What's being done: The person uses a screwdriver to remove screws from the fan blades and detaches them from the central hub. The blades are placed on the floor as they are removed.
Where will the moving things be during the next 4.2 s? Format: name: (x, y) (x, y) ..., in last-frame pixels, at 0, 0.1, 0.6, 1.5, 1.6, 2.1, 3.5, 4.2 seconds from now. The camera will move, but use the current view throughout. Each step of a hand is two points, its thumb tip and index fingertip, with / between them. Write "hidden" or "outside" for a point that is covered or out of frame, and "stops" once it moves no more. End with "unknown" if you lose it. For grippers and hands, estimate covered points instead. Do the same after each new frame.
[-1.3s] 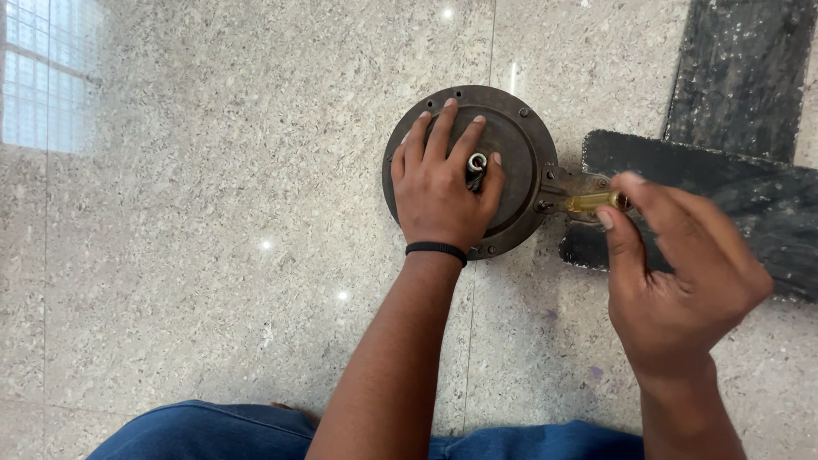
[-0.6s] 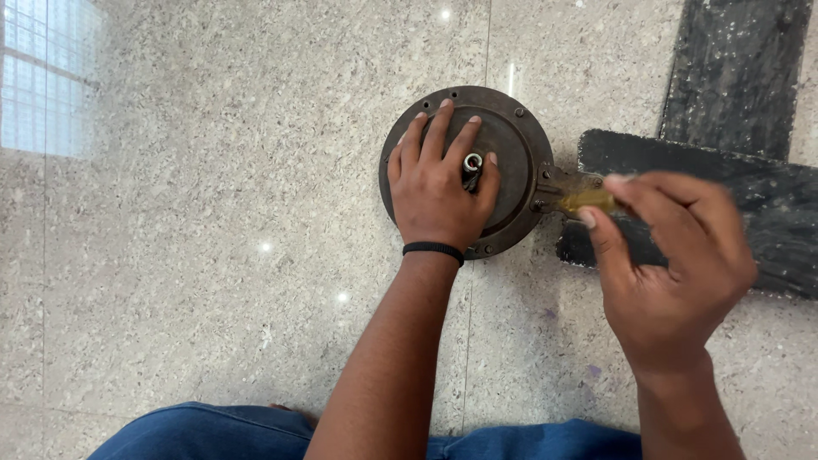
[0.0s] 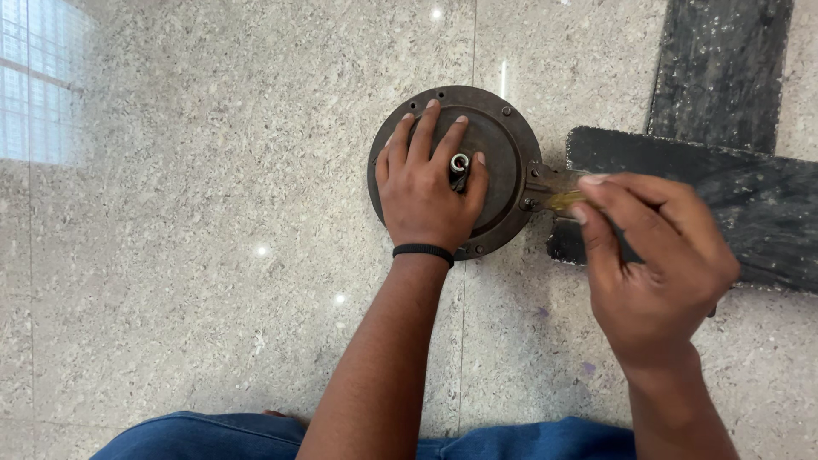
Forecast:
yellow-handled screwdriver: (570, 199) (570, 195) (570, 195) (593, 183) (597, 172) (617, 178) (566, 205) (566, 198)
left hand: (475, 157)/(462, 124) (475, 157)/(462, 124) (474, 156)/(461, 123) (475, 156)/(462, 123) (476, 156)/(462, 123) (475, 156)/(462, 121) (475, 201)/(495, 264) (485, 199)/(498, 259)
right hand: (575, 199)/(587, 177) (586, 195)/(595, 168) (605, 192)/(598, 176) (653, 183)/(651, 173) (646, 180)/(649, 175) (668, 178)/(673, 176) (607, 210)/(578, 251) (587, 200)/(552, 257)

